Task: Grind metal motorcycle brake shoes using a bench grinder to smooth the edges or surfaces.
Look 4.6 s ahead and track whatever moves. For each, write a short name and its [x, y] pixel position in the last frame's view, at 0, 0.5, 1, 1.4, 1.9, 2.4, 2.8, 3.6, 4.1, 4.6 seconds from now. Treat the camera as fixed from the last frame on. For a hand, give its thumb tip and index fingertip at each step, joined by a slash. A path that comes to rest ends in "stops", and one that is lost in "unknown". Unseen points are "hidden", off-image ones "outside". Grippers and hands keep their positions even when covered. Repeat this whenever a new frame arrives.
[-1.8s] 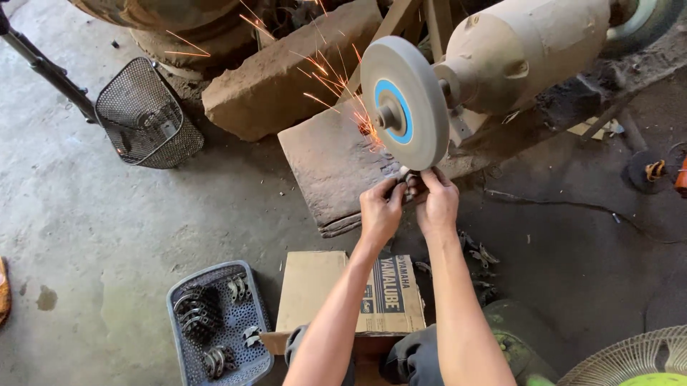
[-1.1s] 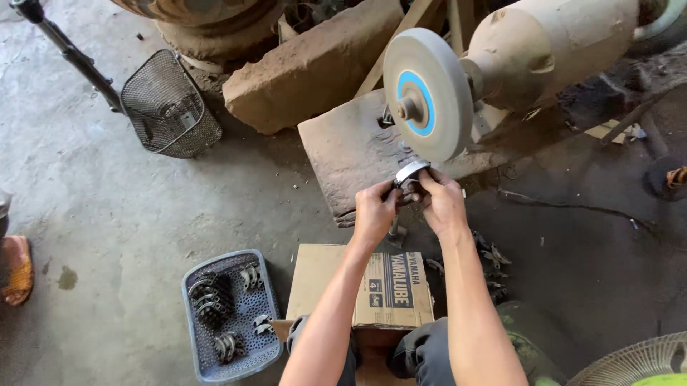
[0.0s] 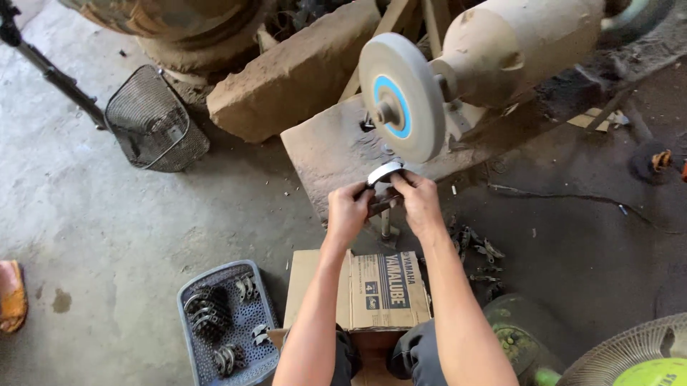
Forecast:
curved metal brake shoe: [384, 174] [383, 171] [377, 171] [376, 170] [374, 166] [373, 173] [405, 172] [389, 175] [400, 173] [391, 172]
left hand: [372, 190]/[373, 184] [374, 187]/[373, 186] [369, 184]/[369, 180] [362, 186]/[361, 181] [360, 181]/[359, 175] [355, 187]/[355, 178] [388, 173]/[388, 176] [385, 191]/[387, 187] [377, 183]/[381, 167] [378, 185]/[380, 172]
right hand: [394, 175]/[388, 174] [394, 169]/[387, 170] [392, 168]/[385, 167] [386, 173]/[379, 170] [385, 170]/[377, 168] [384, 177]/[377, 173] [417, 176]/[407, 175] [404, 168]/[398, 168] stops

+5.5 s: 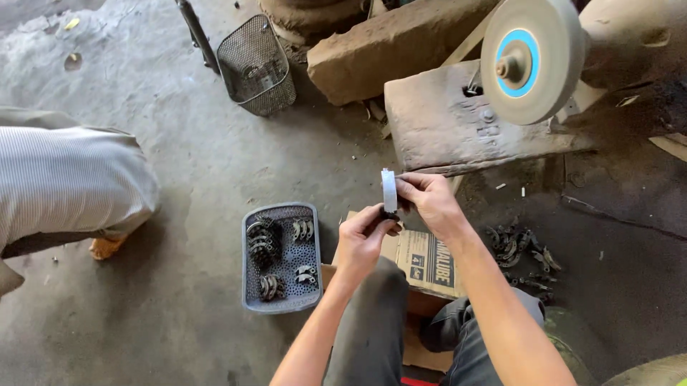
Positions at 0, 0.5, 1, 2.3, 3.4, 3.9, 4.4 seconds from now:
curved metal brake shoe: [389, 193] [356, 201] [271, 239] hidden hidden hidden hidden
curved metal brake shoe: hidden hidden hidden hidden hidden [524, 211] [507, 168]
small black rod tool: hidden hidden [362, 191] [486, 217] [506, 229] [489, 212] hidden
left hand: [390, 221]/[393, 207] [367, 223]/[369, 212] [284, 241]/[284, 244] [499, 226]/[494, 217] [508, 241]/[507, 227] [507, 216]/[492, 215] [491, 175]/[489, 166]
right hand: [395, 182]/[386, 190] [368, 200]/[364, 206] [358, 195]/[362, 193] [471, 229]/[473, 227] [480, 240]/[484, 240] [533, 214]/[531, 208] [518, 172]/[508, 165]

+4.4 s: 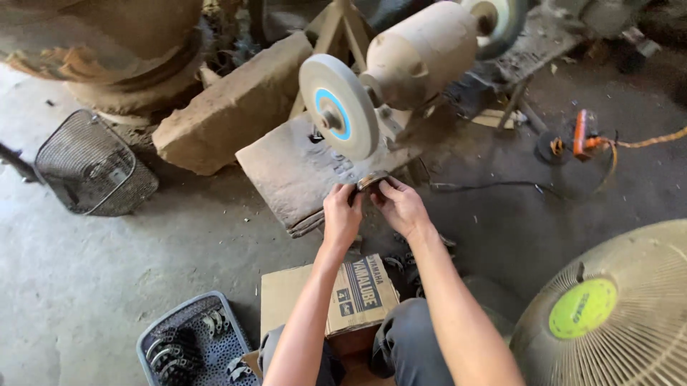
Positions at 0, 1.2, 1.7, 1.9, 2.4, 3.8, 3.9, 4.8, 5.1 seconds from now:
curved metal brake shoe: [371, 182] [357, 173] [357, 171] [357, 173] [351, 174] [368, 180] [370, 180] [345, 177] [337, 175]
left hand: [361, 193]/[357, 186] [352, 174]/[349, 170] [352, 175]/[349, 172] [353, 177]/[350, 173] [348, 181]/[345, 179] [361, 179]/[361, 176] [364, 177]/[365, 174] [341, 187]/[339, 183] [330, 190]/[328, 187]
right hand: [381, 182]/[372, 178] [373, 170]/[367, 167] [372, 168]/[365, 166] [372, 170]/[368, 166] [366, 171]/[362, 167] [379, 171]/[374, 165] [385, 168]/[380, 163] [356, 173]/[352, 169] [346, 173]/[341, 171]

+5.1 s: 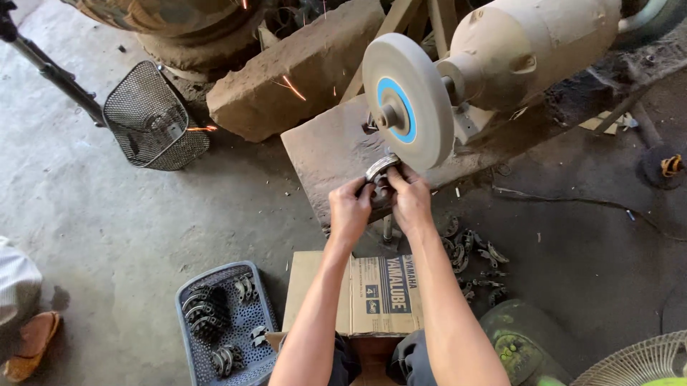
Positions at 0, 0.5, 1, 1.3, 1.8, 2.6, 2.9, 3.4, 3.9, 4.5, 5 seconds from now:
curved metal brake shoe: [381, 168] [394, 174] [389, 171] [386, 172] [383, 172] [387, 171] [384, 173] [419, 169] [404, 170] stops
left hand: [370, 185]/[369, 181] [388, 187]/[386, 184] [383, 188]/[385, 189] [379, 185]/[378, 183] [375, 186]/[375, 183] [372, 186]/[373, 175] [367, 186]/[368, 174] [403, 171]/[403, 175] [398, 179]/[400, 179] [390, 180]/[391, 170] [389, 181]/[392, 168]
right hand: [392, 168]/[387, 164] [412, 174]/[409, 165] [401, 172]/[397, 167] [400, 170]/[395, 166] [396, 173]/[391, 169] [398, 172]/[392, 169] [394, 176]/[389, 169] [431, 174]/[422, 172] [425, 167]/[417, 165] [417, 172]/[412, 168] [420, 167]/[413, 165]

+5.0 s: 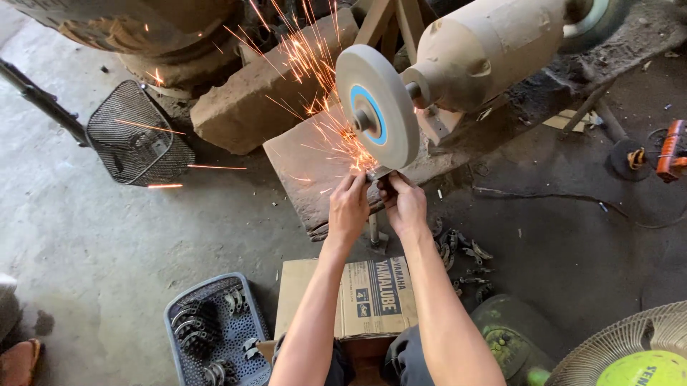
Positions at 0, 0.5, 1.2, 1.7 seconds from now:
curved metal brake shoe: [379, 174] [341, 198] [214, 300] [200, 300]
left hand: [365, 185]/[366, 173] [340, 222]/[342, 212] [227, 298]/[225, 302] [211, 291]/[211, 297]
right hand: [394, 171]/[388, 169] [351, 187]/[343, 190] [283, 246]/[282, 240] [294, 246]/[294, 240]

